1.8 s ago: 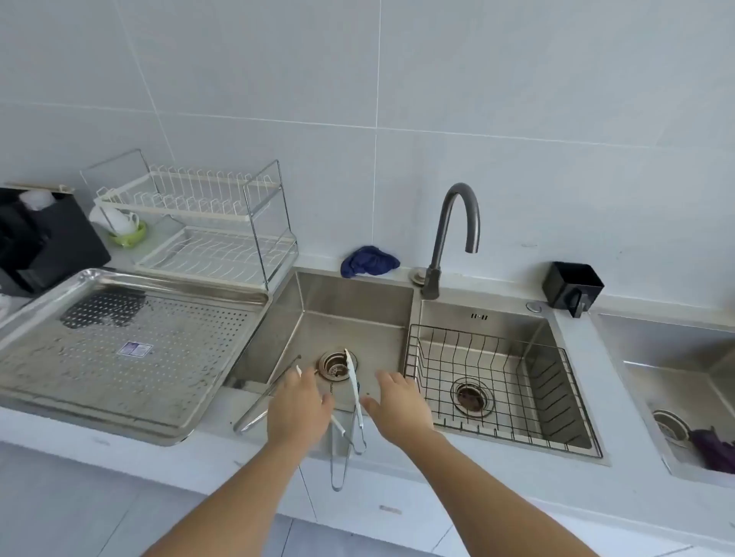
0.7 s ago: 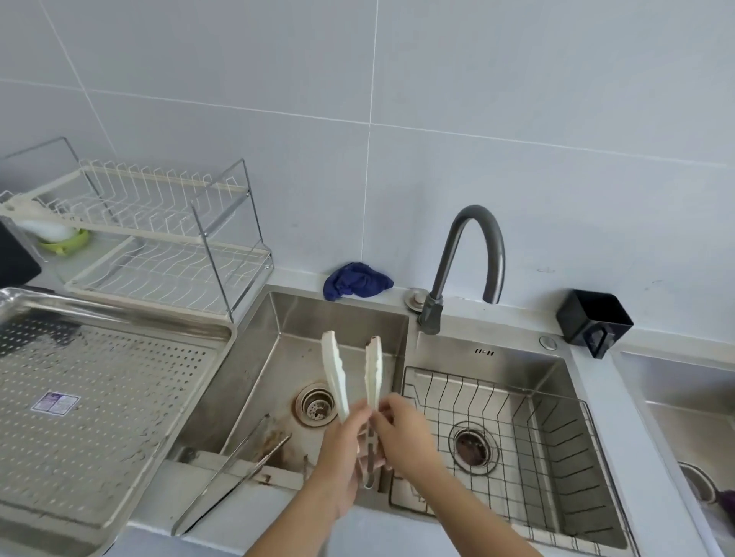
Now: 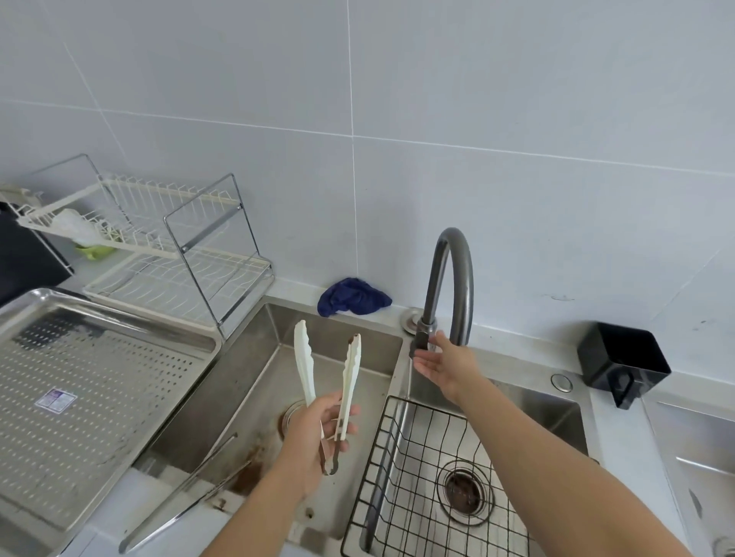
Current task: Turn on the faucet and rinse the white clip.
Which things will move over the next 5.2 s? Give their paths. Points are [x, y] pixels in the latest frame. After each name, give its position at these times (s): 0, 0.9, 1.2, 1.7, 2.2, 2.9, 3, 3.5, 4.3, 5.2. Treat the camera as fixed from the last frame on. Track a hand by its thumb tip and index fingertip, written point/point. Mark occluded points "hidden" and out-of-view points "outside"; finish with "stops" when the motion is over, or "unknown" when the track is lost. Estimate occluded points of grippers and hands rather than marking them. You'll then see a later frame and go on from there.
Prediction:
white tongs: [327, 394] [341, 395] [347, 421] [343, 418] [345, 415] [364, 435] [369, 438] [374, 445] [390, 442] [388, 441]
left hand: [342, 399]/[351, 402] [342, 398]/[360, 406] [352, 426]/[362, 438] [349, 424]/[358, 439] [349, 420]/[362, 434] [370, 439]/[376, 454] [372, 444]/[376, 454] [371, 459]/[374, 466] [391, 448]/[387, 471] [391, 446]/[385, 469]
right hand: [438, 346]/[430, 345] [425, 345]/[417, 349] [425, 346]/[419, 349] [420, 336]/[415, 345] [418, 333]/[414, 343] [421, 401]/[400, 412] [414, 396]/[392, 415] [408, 422]/[397, 424] [429, 418]/[416, 421] [418, 430]/[411, 422]

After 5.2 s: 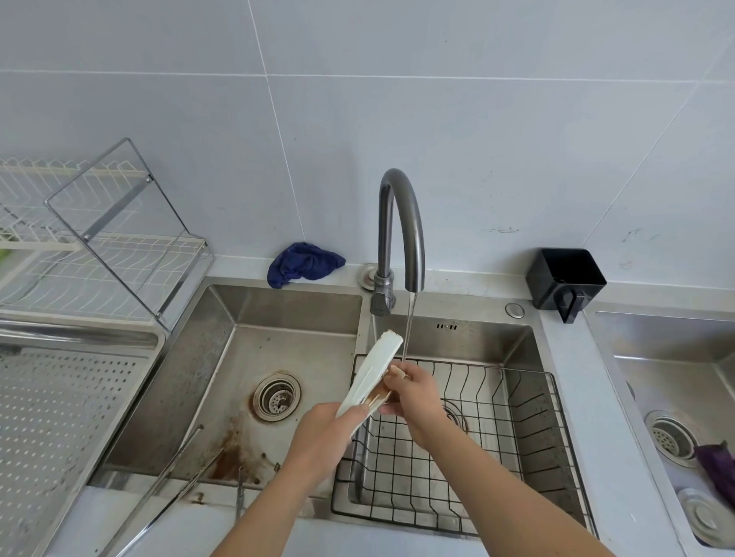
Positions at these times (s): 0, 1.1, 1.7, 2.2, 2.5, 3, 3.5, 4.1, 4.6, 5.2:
white tongs: [361, 399] [366, 382] [366, 379] [379, 372] [381, 371] [372, 376] [355, 397] [356, 379] [340, 375] [366, 391]
left hand: [363, 403]/[362, 425] [369, 388]/[362, 419] [368, 376]/[375, 399] [376, 371]/[389, 377] [379, 363]/[393, 367] [369, 370]/[379, 373] [340, 385]/[353, 410] [341, 375]/[335, 393] [336, 380]/[325, 393] [354, 401]/[346, 400]
right hand: [388, 381]/[381, 375] [383, 374]/[384, 365] [381, 366]/[377, 368] [398, 357]/[401, 347] [388, 375]/[395, 360] [395, 340]/[393, 339] [393, 328]/[378, 333] [410, 337]/[394, 348] [384, 356]/[382, 342] [399, 365]/[396, 355]

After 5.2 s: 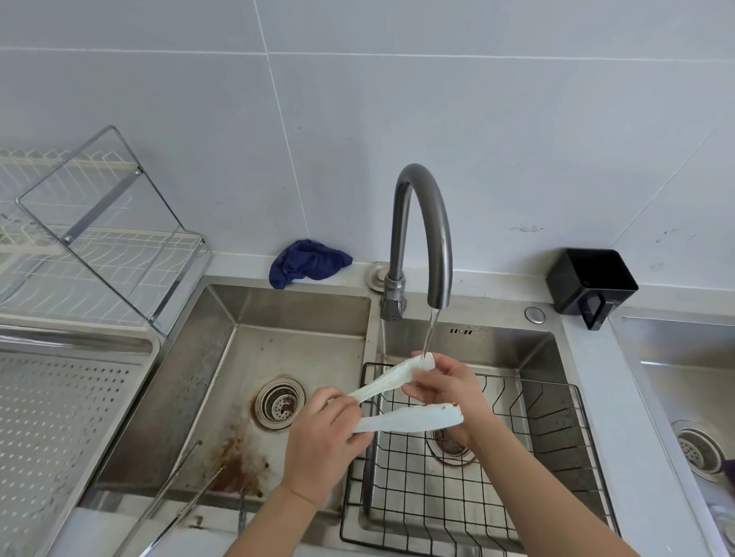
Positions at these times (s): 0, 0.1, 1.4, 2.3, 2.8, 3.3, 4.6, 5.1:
white tongs: [377, 408] [381, 410] [406, 405] [379, 404] [386, 409] [379, 408] [403, 420] [400, 421]
left hand: [364, 421]/[355, 419] [366, 421]/[358, 417] [395, 394]/[406, 401] [385, 402]/[399, 412] [389, 404]/[398, 414] [380, 396]/[411, 409] [390, 386]/[405, 407] [387, 389]/[400, 413]
right hand: [412, 378]/[409, 368] [415, 373]/[413, 365] [448, 341]/[426, 349] [409, 348]/[404, 362] [420, 365]/[406, 361] [410, 371]/[407, 360] [411, 357]/[409, 368] [410, 362]/[403, 374]

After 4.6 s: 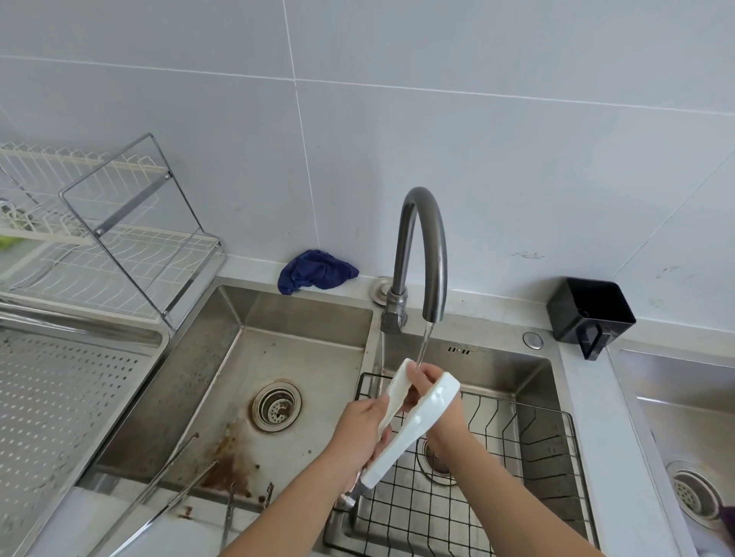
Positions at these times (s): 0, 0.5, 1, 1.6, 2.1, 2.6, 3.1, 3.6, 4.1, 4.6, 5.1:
white tongs: [394, 431] [391, 432] [395, 424] [382, 409] [396, 410] [398, 413] [409, 412] [426, 428] [456, 405] [443, 392] [441, 392]
left hand: [384, 396]/[397, 418] [380, 399]/[391, 423] [394, 399]/[408, 423] [402, 400]/[408, 408] [390, 384]/[393, 410] [408, 395]/[412, 395] [418, 394]/[425, 396] [402, 366]/[416, 379] [431, 373]/[418, 353] [399, 359]/[407, 364] [410, 363]/[420, 356]
right hand: [406, 370]/[404, 381] [405, 374]/[397, 386] [409, 382]/[405, 378] [403, 365]/[405, 366] [415, 334]/[402, 347] [396, 346]/[392, 343] [406, 342]/[382, 359] [454, 391]/[456, 373] [457, 396]/[462, 411] [441, 391]/[444, 392] [435, 395]/[439, 386]

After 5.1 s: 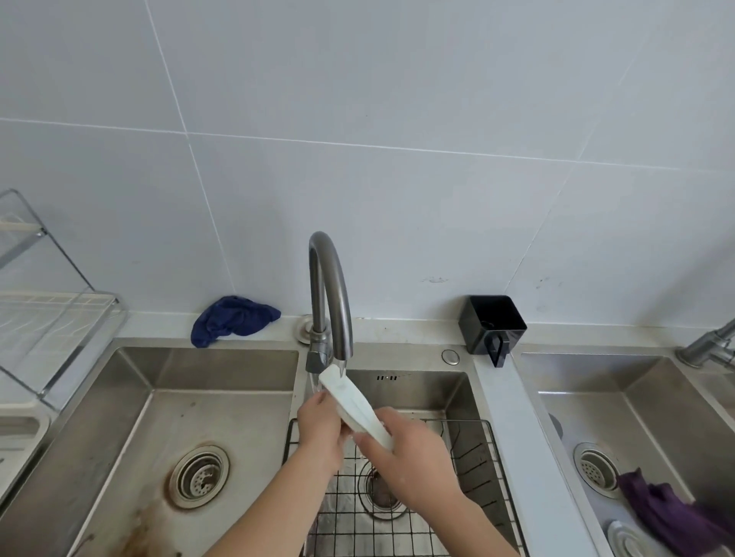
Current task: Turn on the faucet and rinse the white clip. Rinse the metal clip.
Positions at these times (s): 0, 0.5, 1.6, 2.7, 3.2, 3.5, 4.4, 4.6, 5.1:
white tongs: [369, 425] [370, 427] [374, 440] [320, 411] [410, 466] [422, 508] [418, 518] [413, 512] [421, 513]
left hand: [338, 400]/[347, 391] [342, 402]/[350, 391] [336, 409]/[346, 420] [266, 371]/[277, 373] [325, 503]/[307, 454] [329, 516]/[309, 466] [326, 517]/[306, 471] [310, 523]/[291, 474] outside
right hand: [359, 430]/[364, 420] [371, 440]/[367, 429] [384, 450]/[382, 446] [315, 368]/[291, 405] [401, 481]/[413, 447] [404, 522]/[437, 479] [396, 529]/[431, 478] [377, 529]/[391, 497] [332, 546]/[335, 529]

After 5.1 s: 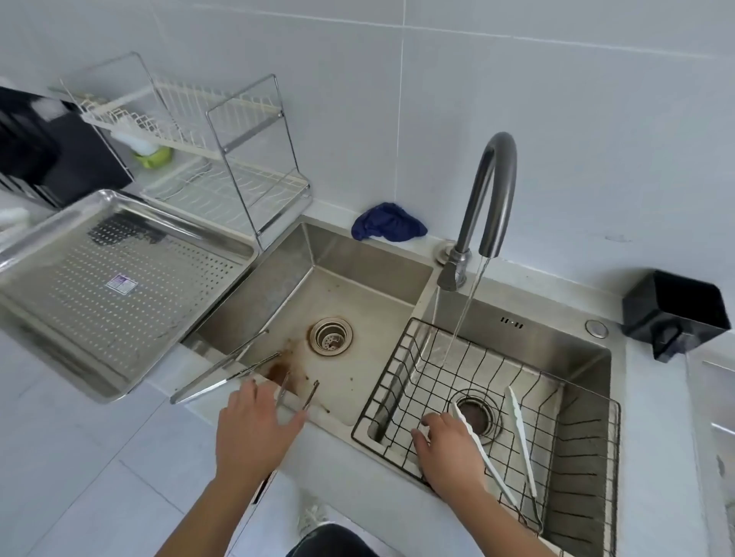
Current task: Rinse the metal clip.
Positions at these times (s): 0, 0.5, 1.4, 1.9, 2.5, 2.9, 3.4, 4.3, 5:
short metal tongs: [273, 431] [276, 432] [394, 387] [414, 372] [417, 376] [420, 371] [416, 369] [426, 363] [411, 355]
left hand: [302, 422]/[272, 403] [298, 421]/[273, 409] [411, 396]/[388, 358] [420, 375]/[424, 367] [416, 373]/[426, 352] [416, 369]/[427, 349] [417, 371]/[422, 353] [433, 371]/[433, 369] [417, 351]/[417, 354]
right hand: [417, 422]/[421, 414] [420, 425]/[424, 417] [425, 357]/[423, 357] [454, 332]/[441, 348] [451, 348]/[445, 335] [445, 351]/[446, 335] [456, 340]/[441, 334] [473, 310]/[464, 323] [456, 322]/[444, 314]

